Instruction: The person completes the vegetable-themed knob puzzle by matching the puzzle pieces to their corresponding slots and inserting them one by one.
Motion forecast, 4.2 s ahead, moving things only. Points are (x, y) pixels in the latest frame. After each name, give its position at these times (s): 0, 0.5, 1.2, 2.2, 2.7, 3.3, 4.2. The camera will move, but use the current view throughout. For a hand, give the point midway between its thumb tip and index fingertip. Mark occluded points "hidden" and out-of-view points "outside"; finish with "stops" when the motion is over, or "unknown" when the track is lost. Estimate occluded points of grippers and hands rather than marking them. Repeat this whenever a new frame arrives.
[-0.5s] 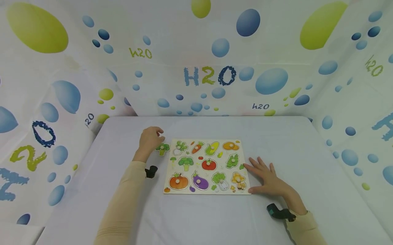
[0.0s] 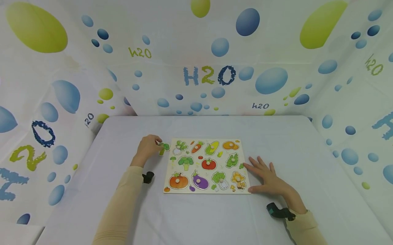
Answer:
green broccoli puzzle piece: (163, 148) (163, 148) (161, 146) (185, 156) (187, 161) stops
left hand: (157, 144) (158, 146) (155, 144) (180, 156) (182, 159) stops

